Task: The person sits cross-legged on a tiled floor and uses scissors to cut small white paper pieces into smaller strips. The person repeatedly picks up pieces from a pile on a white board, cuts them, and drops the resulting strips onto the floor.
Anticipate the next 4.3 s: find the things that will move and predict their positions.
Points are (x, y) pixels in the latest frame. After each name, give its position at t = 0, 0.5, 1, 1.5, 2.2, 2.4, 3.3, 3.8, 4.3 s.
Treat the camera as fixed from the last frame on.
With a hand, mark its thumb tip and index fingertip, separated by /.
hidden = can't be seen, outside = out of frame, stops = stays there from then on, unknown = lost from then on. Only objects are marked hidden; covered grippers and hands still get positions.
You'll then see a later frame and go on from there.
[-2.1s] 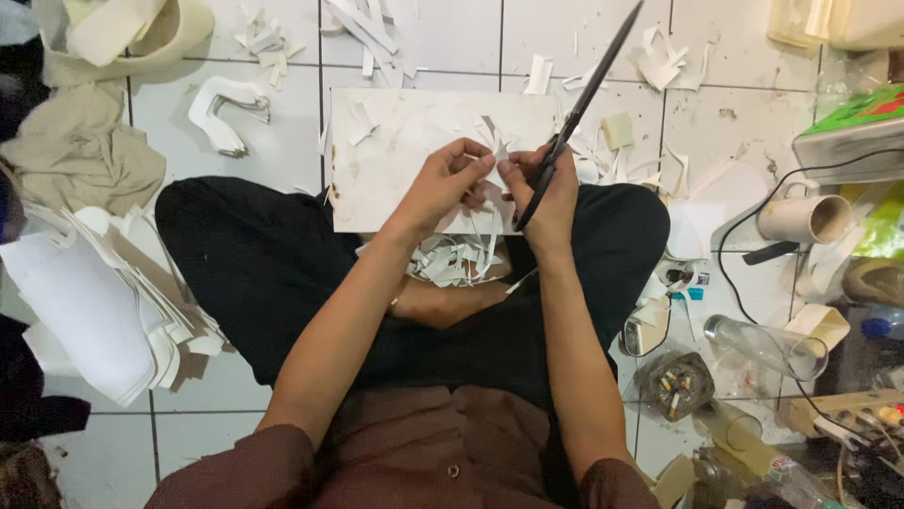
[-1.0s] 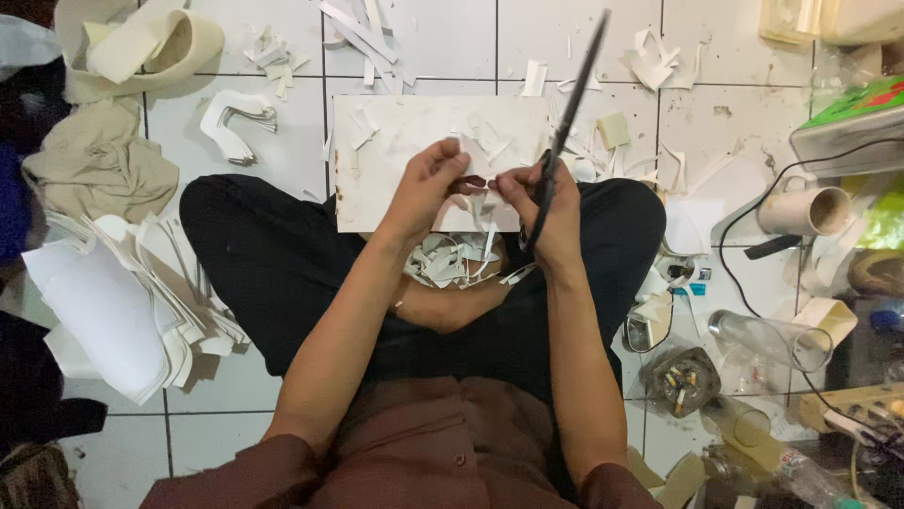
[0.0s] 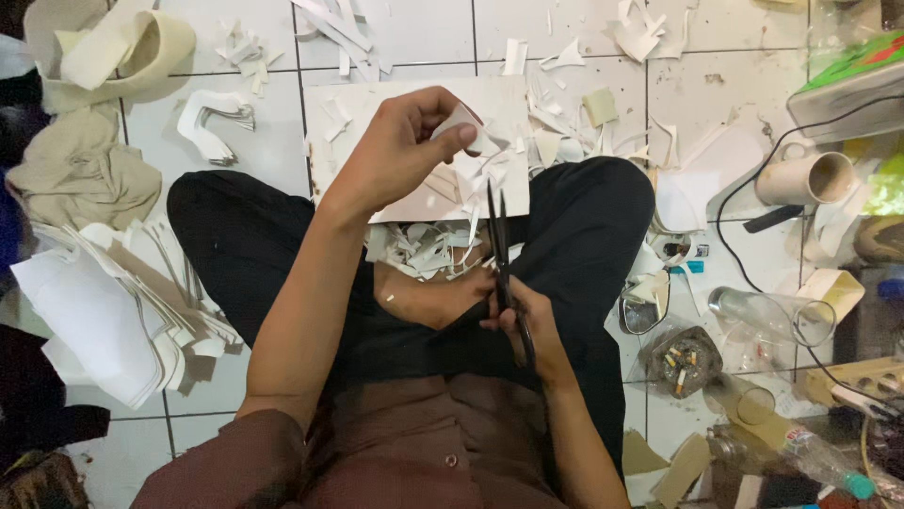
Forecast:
large black scissors: (503, 269) (535, 246) (573, 228) (627, 173) (569, 150) (558, 166) (468, 258) (467, 255) (478, 246)
small white paper piece: (468, 130) (516, 158) (570, 157) (537, 201) (469, 206) (460, 199) (449, 183) (446, 180) (465, 210)
left hand: (476, 127)/(472, 135) (516, 169)/(517, 171) (574, 166)/(570, 169) (545, 214)/(540, 191) (463, 222)/(438, 186) (454, 212)/(448, 189) (450, 198)/(438, 165) (451, 193)/(437, 162) (469, 220)/(462, 186)
right hand: (501, 312)/(478, 282) (532, 304)/(515, 293) (562, 280)/(544, 281) (547, 222)/(559, 206) (489, 213)/(504, 204) (507, 216)/(496, 211) (458, 321)/(449, 298) (442, 309)/(461, 307) (461, 296)/(455, 280)

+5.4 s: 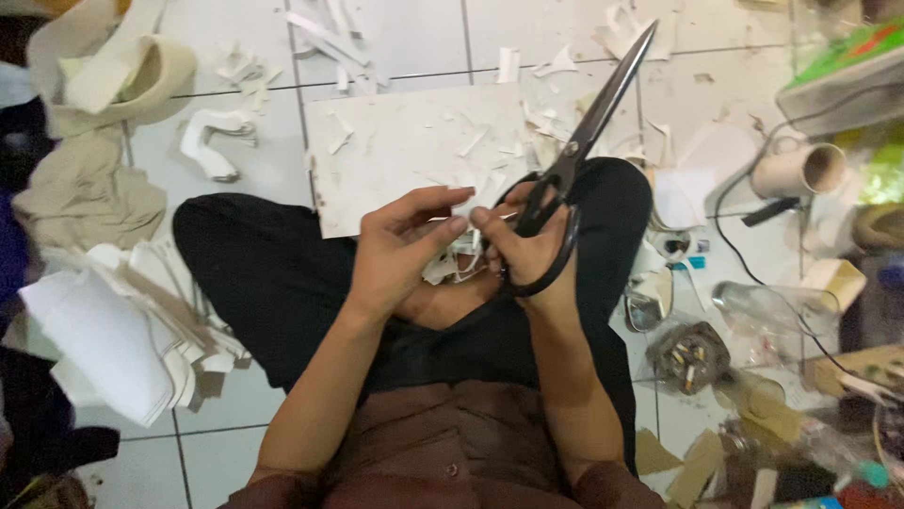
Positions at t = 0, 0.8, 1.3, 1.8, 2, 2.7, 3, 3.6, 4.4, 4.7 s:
large black scissors: (572, 148) (466, 254) (468, 250) (471, 250) (472, 249) (484, 265) (483, 264) (490, 265) (578, 161) (525, 191)
small white paper piece: (470, 208) (441, 169) (447, 167) (454, 172) (455, 174) (442, 176) (443, 182) (450, 185) (471, 211) (443, 187)
left hand: (466, 225)/(460, 193) (440, 178)/(429, 149) (448, 185)/(432, 153) (458, 190)/(442, 159) (459, 192)/(443, 159) (435, 183)/(438, 168) (437, 193)/(444, 176) (449, 195)/(452, 184) (461, 209)/(459, 208) (447, 188)/(447, 204)
right hand: (473, 212)/(503, 204) (452, 316)/(449, 291) (457, 311)/(452, 285) (454, 318)/(458, 289) (460, 316)/(462, 302) (472, 326)/(483, 308) (479, 328)/(482, 303) (475, 314)/(495, 303) (489, 217)/(513, 205) (490, 222)/(493, 211)

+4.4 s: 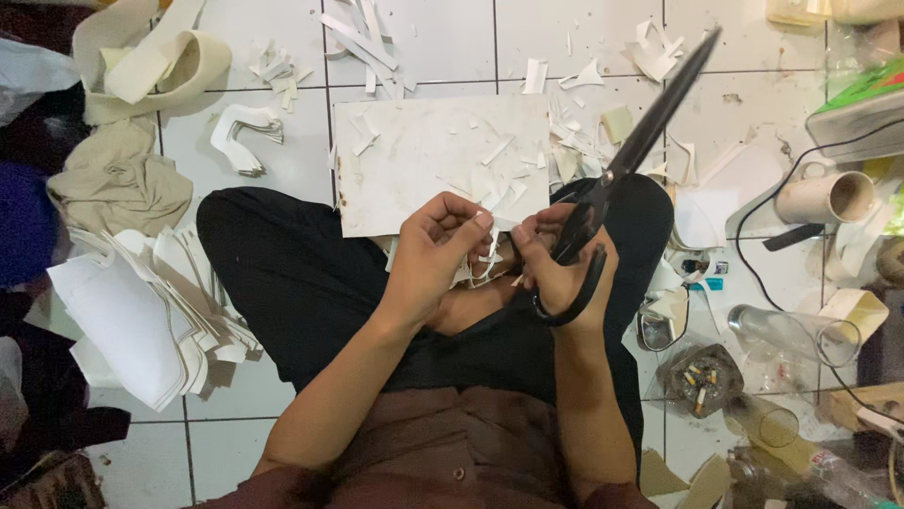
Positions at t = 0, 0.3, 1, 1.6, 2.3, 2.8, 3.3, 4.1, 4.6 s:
large black scissors: (607, 178) (551, 204) (511, 263) (560, 245) (564, 248) (568, 242) (571, 239) (560, 235) (557, 241)
small white paper piece: (496, 221) (470, 195) (491, 176) (369, 150) hidden hidden hidden hidden hidden
left hand: (487, 218)/(485, 217) (474, 196)/(472, 212) (503, 180)/(497, 190) (375, 145)/(398, 153) (492, 215)/(468, 171) (459, 162)/(464, 149) (432, 176)/(433, 177) (451, 289)/(440, 263) (460, 283)/(452, 268)
right hand: (514, 228)/(538, 217) (514, 233)/(517, 221) (497, 314)/(500, 307) (549, 270)/(528, 293) (575, 259)/(535, 283) (577, 261)/(535, 279) (575, 259)/(533, 277) (567, 255)/(528, 278) (555, 264)/(529, 285)

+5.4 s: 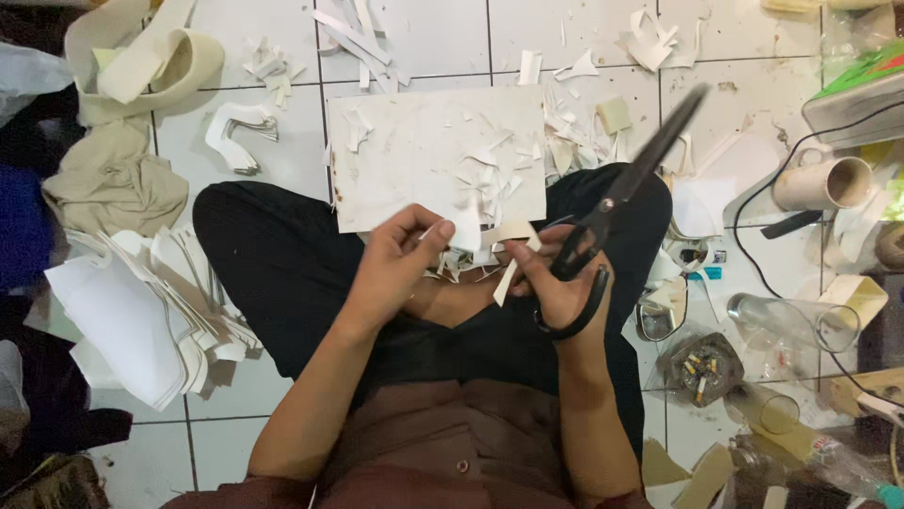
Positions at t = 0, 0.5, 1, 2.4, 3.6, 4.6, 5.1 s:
large black scissors: (606, 206) (574, 223) (620, 185) (516, 261) (528, 270) (523, 274) (600, 181)
angular white paper piece: (465, 229) (486, 263) (508, 213) (519, 187) (491, 172) (499, 191) (492, 210)
left hand: (449, 229)/(451, 232) (475, 253)/(486, 232) (490, 230)/(483, 194) (516, 206)/(511, 167) (488, 173)/(493, 170) (494, 196)/(501, 196) (493, 191)/(484, 187)
right hand: (519, 245)/(537, 237) (524, 277)/(521, 255) (515, 228)/(548, 220) (505, 327)/(498, 316) (512, 337)/(516, 323) (511, 322)/(532, 321) (501, 225)/(525, 212)

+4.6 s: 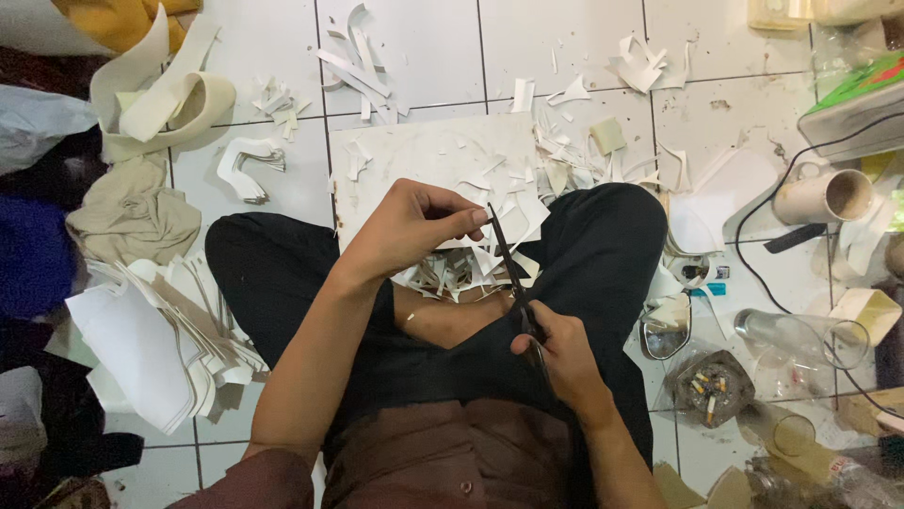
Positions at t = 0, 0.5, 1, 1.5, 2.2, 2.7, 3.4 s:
large black scissors: (518, 294) (584, 202) (479, 247) (465, 275) (493, 280) (510, 276) (535, 352)
angular white paper piece: (486, 215) (480, 234) (404, 193) (433, 195) (471, 203) (490, 198) (344, 148)
left hand: (481, 220)/(488, 220) (477, 216)/(470, 212) (413, 191)/(409, 175) (446, 190)/(438, 182) (483, 199)/(477, 190) (499, 193)/(494, 188) (357, 165)/(342, 147)
right hand: (507, 342)/(529, 340) (491, 248)/(515, 234) (478, 293)/(472, 269) (461, 326)/(468, 309) (485, 333)/(488, 315) (487, 312)/(500, 325) (558, 385)/(570, 355)

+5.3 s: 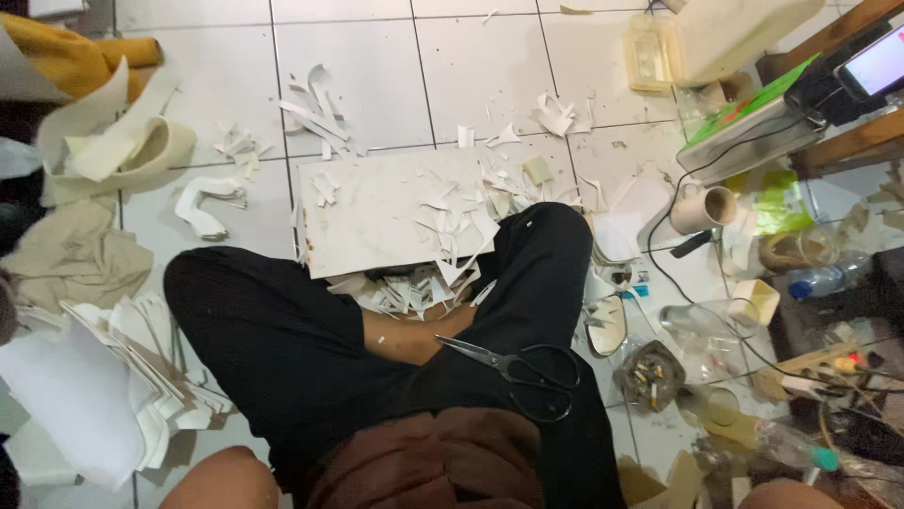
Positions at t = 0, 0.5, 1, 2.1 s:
large black scissors: (493, 359) (493, 359) (495, 358) (509, 304)

